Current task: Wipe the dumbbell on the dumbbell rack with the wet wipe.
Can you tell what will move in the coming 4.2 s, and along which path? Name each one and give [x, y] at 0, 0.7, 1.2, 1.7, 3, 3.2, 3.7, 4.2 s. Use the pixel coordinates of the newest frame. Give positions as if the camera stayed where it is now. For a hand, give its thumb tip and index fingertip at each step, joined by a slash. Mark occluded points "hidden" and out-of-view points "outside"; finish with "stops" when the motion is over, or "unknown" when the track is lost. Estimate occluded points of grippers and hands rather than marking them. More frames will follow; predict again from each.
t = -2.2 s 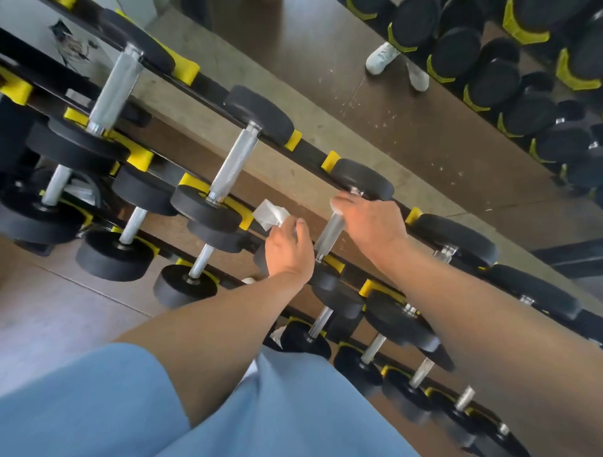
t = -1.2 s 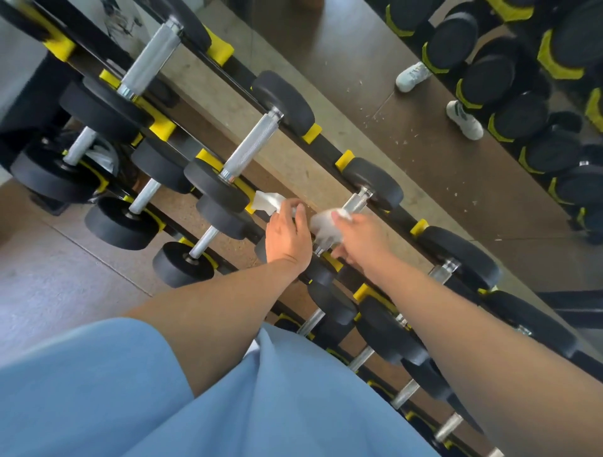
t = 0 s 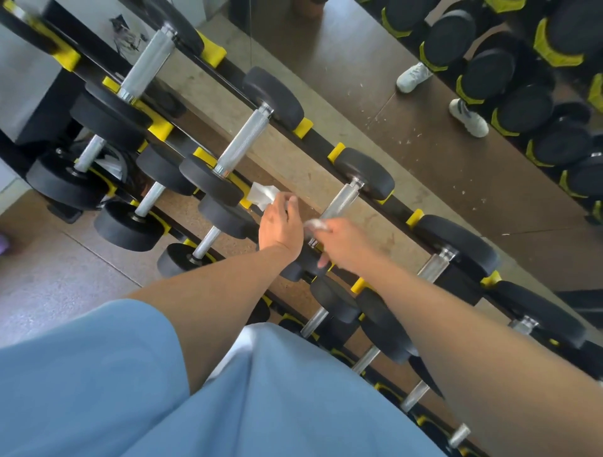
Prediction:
white wet wipe: [316, 226] [338, 179] [341, 252] [323, 233] [355, 195] [321, 239] [326, 245] [321, 234]
crumpled white wipe: [262, 195] [263, 196] [263, 195] [267, 195] [274, 187] stops
left hand: [290, 197]/[295, 199] [290, 197]/[297, 200] [289, 197]/[297, 202] [293, 198]/[301, 203] [301, 191]/[301, 198] stops
right hand: [313, 219]/[308, 234] [349, 196]/[338, 172] [349, 238]/[343, 244] [317, 204]/[319, 225] [351, 203]/[353, 204] [321, 255]/[321, 257] [331, 253]/[331, 263] [330, 236]/[304, 221]

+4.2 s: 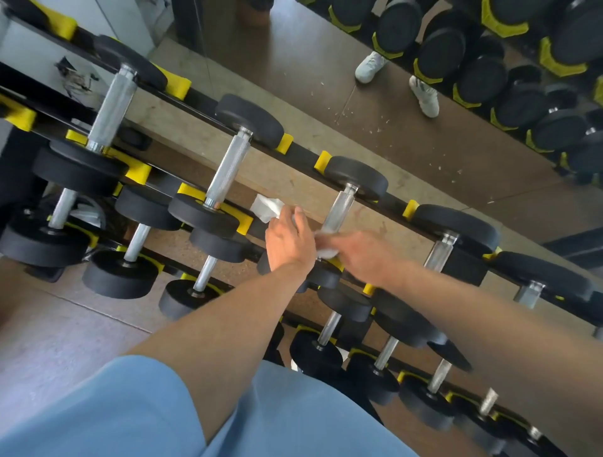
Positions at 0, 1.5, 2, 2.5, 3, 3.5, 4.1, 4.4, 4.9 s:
white wet wipe: [326, 247] [496, 397] [526, 339] [447, 256] [430, 294] [425, 294] [449, 305] [453, 253] [446, 275]
crumpled white wipe: [267, 208] [459, 400] [470, 352] [383, 281] [384, 280] [380, 280] [383, 279] stops
left hand: [294, 208]/[299, 214] [493, 398]/[478, 392] [507, 362]/[498, 363] [414, 285]/[412, 277] [417, 293]/[411, 280] [412, 292]/[406, 277] [414, 290]/[407, 275] [416, 291]/[409, 276] [420, 291]/[411, 277]
right hand: [335, 247]/[307, 238] [516, 391]/[490, 384] [534, 326]/[528, 326] [460, 262]/[448, 242] [432, 294]/[416, 290] [429, 297]/[418, 297] [460, 300]/[445, 290] [461, 263]/[454, 262] [458, 269]/[449, 269]

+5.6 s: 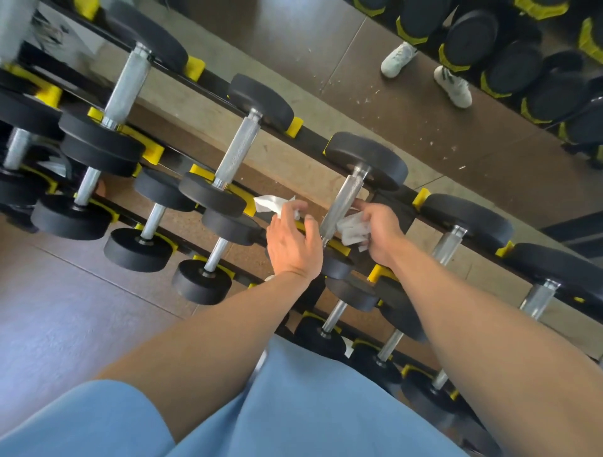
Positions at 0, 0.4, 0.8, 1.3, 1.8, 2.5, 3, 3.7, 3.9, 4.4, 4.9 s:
white wet wipe: [353, 230] [344, 234] [346, 242] [356, 246] [388, 205] [361, 192] [360, 195] [340, 236] [364, 204] [336, 213] [341, 216]
crumpled white wipe: [272, 204] [274, 204] [248, 184] [289, 201] [281, 202] [275, 209] [275, 206] stops
black dumbbell with chrome handle: [343, 204] [340, 206] [352, 216] [349, 206] [339, 205] stops
left hand: [306, 215]/[306, 206] [311, 217]/[306, 204] [284, 198]/[279, 182] [321, 212]/[323, 200] [312, 210]/[315, 208] [303, 210]/[306, 213] [304, 214]/[309, 212] [299, 211]/[305, 208] [299, 210]/[304, 207] [301, 210]/[304, 206] [304, 215]/[306, 207]
right hand: [360, 218]/[346, 211] [317, 198]/[317, 216] [329, 206]/[331, 215] [338, 206]/[340, 220] [397, 199]/[398, 196] [367, 181]/[363, 179] [367, 196]/[358, 198] [350, 250]/[350, 260] [383, 199]/[371, 189] [332, 243]/[319, 234] [333, 226]/[343, 220]

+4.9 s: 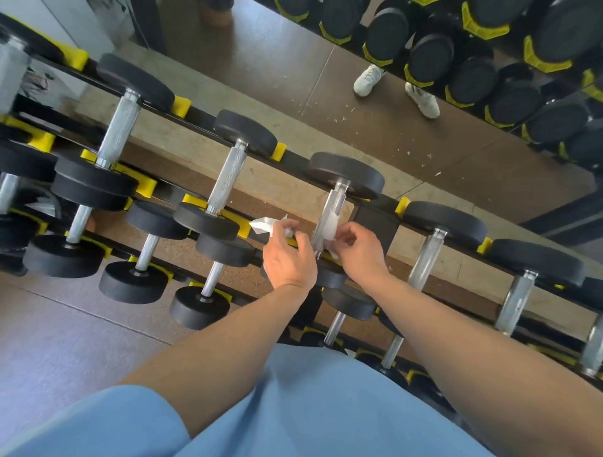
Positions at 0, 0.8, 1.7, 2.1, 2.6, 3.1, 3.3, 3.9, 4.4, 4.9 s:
white wet wipe: [330, 230] [339, 201] [333, 204] [312, 200] [317, 175] [314, 242] [305, 183] [363, 234] [337, 234] [350, 251]
left hand: [295, 232]/[296, 225] [297, 233]/[298, 225] [289, 231]/[294, 225] [281, 232]/[291, 222] [282, 232]/[290, 222] [287, 234]/[294, 224] [285, 233]/[294, 223] [288, 234]/[295, 224] [288, 232]/[294, 222] [294, 234]/[288, 225]
right hand: [324, 240]/[332, 234] [339, 202]/[340, 201] [346, 207]/[337, 201] [335, 211]/[316, 197] [334, 190]/[327, 173] [320, 237]/[312, 240] [324, 195]/[310, 176] [385, 230]/[374, 229] [338, 239]/[329, 246] [363, 250]/[363, 251]

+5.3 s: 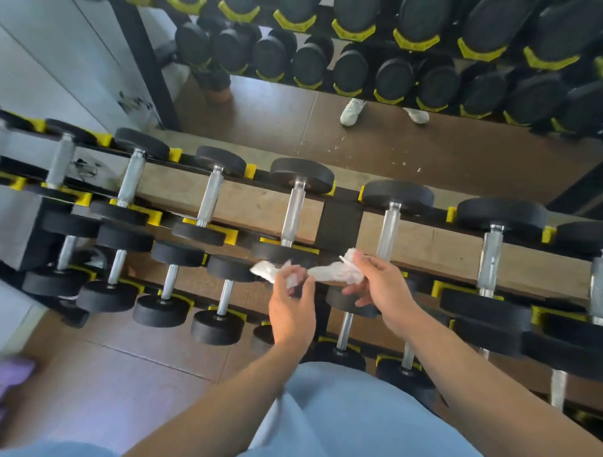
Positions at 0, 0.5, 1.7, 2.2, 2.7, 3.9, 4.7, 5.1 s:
white wet wipe: [337, 270] [414, 337] [372, 271] [372, 277] [400, 273] [413, 241] [384, 217] [372, 210]
crumpled white wipe: [270, 272] hidden [321, 270] hidden hidden [354, 275] [332, 254] [325, 250]
left hand: [309, 277]/[304, 269] [405, 321]/[419, 328] [353, 276]/[343, 259] [377, 250]/[367, 252] [381, 261]/[380, 254] [375, 278]/[365, 272] [355, 240]/[355, 242] [343, 236]/[343, 241]
right hand: [355, 253]/[346, 258] [421, 337]/[409, 321] [399, 245]/[389, 242] [383, 270]/[369, 246] [417, 267]/[412, 254] [416, 235]/[423, 241] [396, 224]/[377, 217] [379, 205]/[377, 207]

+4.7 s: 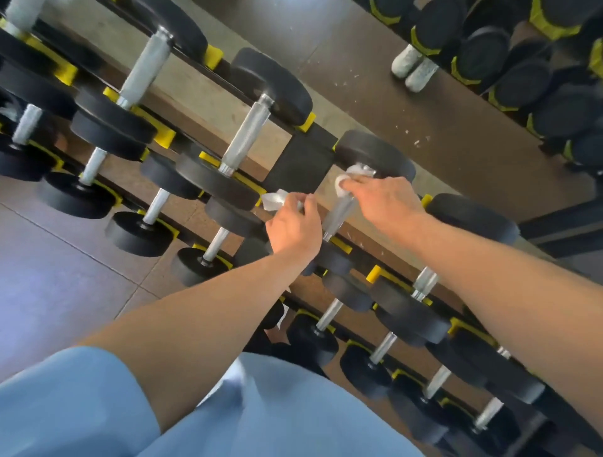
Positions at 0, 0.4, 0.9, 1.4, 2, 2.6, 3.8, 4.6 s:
white wet wipe: [351, 179] [339, 165] [336, 197] [326, 215] [333, 176] [347, 162] [351, 177] [337, 236]
left hand: [306, 194]/[307, 197] [295, 185]/[296, 191] [301, 187]/[299, 191] stops
right hand: [360, 193]/[343, 176] [349, 163]/[346, 165] [346, 187]/[339, 191] [332, 214]/[323, 221] [347, 175]/[337, 166] [358, 174]/[351, 154] [363, 195]/[340, 184] [348, 241]/[345, 242]

